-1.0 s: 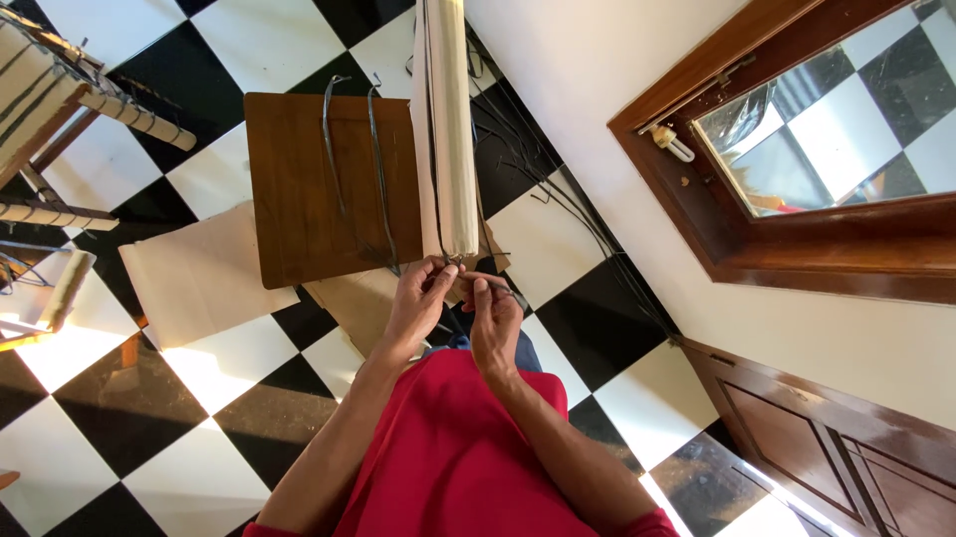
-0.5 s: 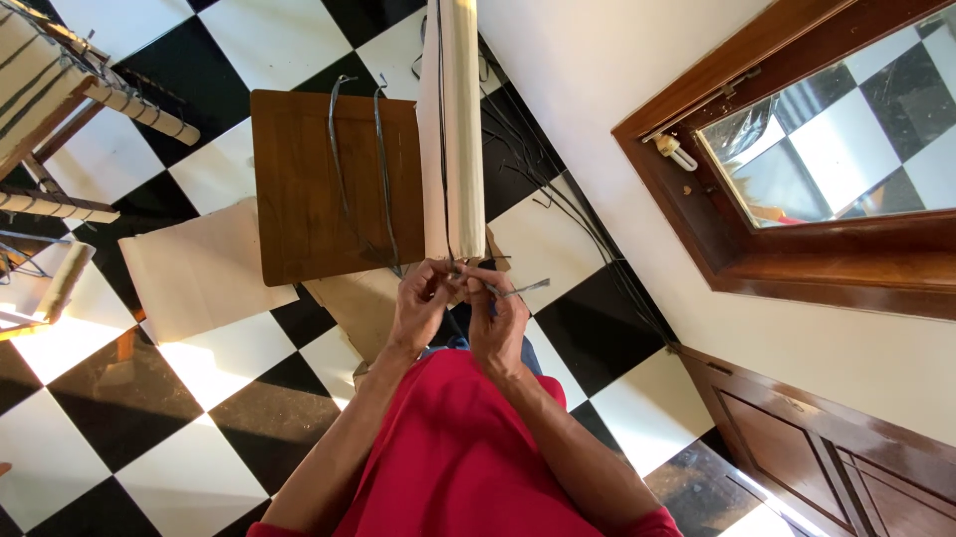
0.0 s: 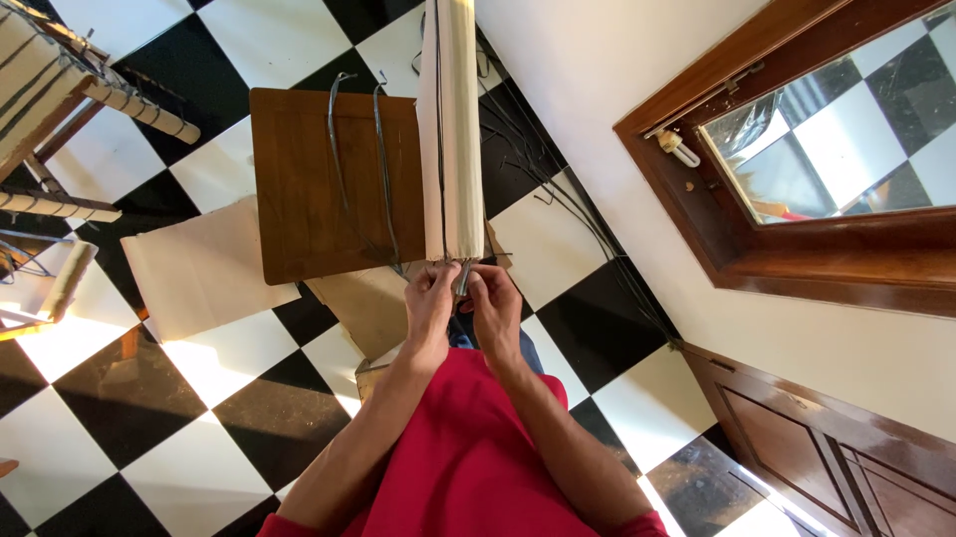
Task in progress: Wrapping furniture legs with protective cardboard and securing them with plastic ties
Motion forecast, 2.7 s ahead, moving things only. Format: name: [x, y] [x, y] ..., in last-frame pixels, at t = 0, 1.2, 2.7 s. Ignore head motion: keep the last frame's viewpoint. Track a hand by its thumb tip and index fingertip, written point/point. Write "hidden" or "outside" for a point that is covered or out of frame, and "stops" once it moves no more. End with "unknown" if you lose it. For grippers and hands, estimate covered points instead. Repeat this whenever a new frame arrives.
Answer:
left hand: [456, 265]/[452, 281] [446, 282]/[441, 289] [440, 261]/[436, 256]
right hand: [475, 275]/[468, 270] [488, 282]/[489, 281] [472, 264]/[480, 269]

